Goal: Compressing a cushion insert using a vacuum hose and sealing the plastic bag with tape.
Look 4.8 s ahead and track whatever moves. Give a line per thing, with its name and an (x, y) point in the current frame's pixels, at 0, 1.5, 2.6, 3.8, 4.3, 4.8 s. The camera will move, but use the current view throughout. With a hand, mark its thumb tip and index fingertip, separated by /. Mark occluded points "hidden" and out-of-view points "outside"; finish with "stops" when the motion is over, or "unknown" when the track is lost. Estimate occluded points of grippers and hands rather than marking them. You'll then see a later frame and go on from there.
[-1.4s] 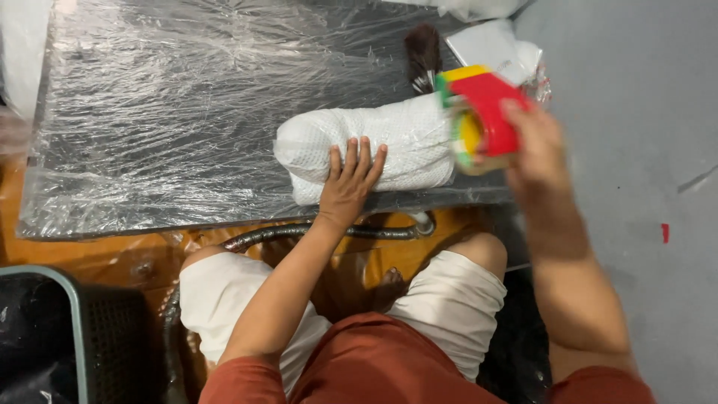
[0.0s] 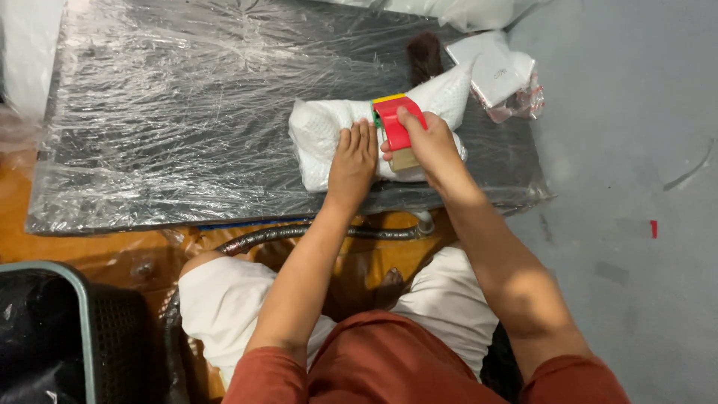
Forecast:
white cushion insert in plastic bag: (370, 137) (384, 140) (381, 142) stops
red and yellow tape dispenser: (401, 129) (400, 219) stops
left hand: (372, 152)/(372, 125) (397, 189)/(373, 124) stops
right hand: (391, 111)/(393, 127) (401, 228)/(400, 233) (393, 213)/(387, 220) (379, 205)/(375, 216) (388, 209)/(384, 221) (389, 207)/(384, 219)

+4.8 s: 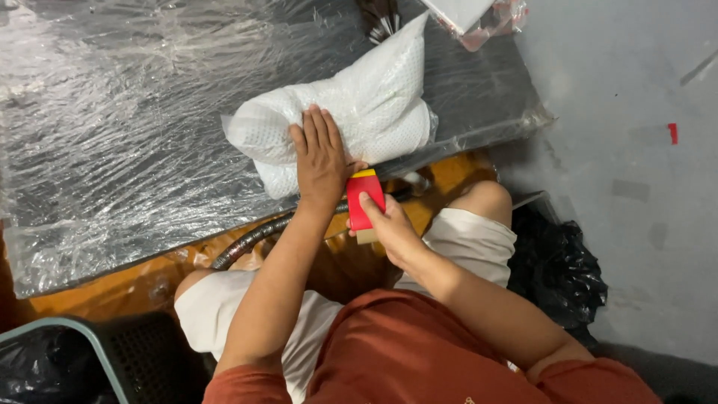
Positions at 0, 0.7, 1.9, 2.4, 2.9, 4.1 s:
white cushion insert in plastic bag: (337, 123) (335, 120) (341, 133) (337, 136) (342, 125) (352, 116)
red and yellow tape dispenser: (366, 203) (488, 106) (479, 84) stops
left hand: (364, 169)/(326, 114) (365, 163)/(323, 110) (358, 175)/(327, 115) (342, 179)/(325, 107) (342, 174)/(325, 98) (370, 185)/(365, 94)
right hand: (357, 190)/(358, 202) (471, 126)/(492, 122) (321, 107)/(333, 82) (355, 153)/(363, 82) (361, 183)/(357, 96) (362, 181)/(387, 96)

